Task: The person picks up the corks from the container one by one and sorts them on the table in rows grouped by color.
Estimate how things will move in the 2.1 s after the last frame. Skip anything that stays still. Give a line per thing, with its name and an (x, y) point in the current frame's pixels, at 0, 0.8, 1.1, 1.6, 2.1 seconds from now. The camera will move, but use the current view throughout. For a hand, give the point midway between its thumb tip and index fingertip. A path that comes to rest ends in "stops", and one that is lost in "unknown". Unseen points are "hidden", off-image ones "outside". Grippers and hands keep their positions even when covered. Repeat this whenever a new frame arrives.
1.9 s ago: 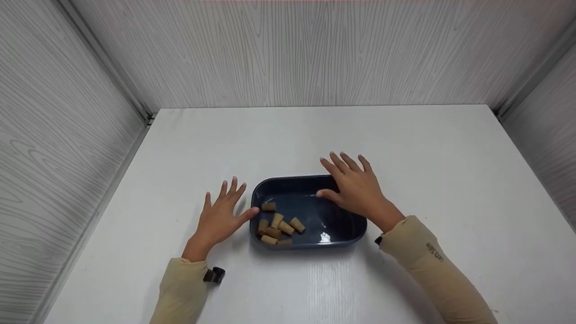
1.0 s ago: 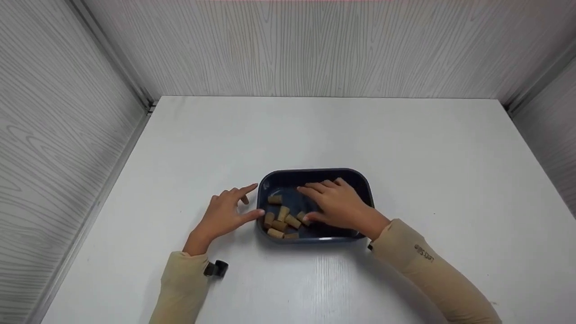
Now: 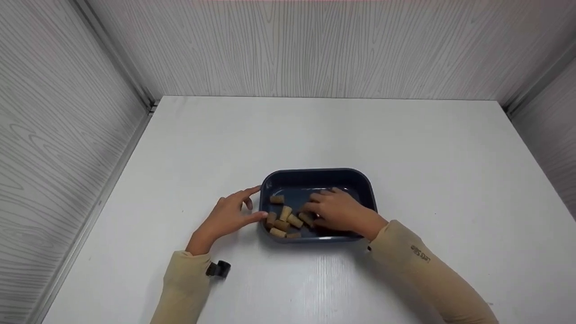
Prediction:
light tan cork: (306, 219) (353, 174) (371, 170) (390, 169) (393, 178)
right hand: (304, 211) (348, 172) (367, 166) (386, 166) (389, 174)

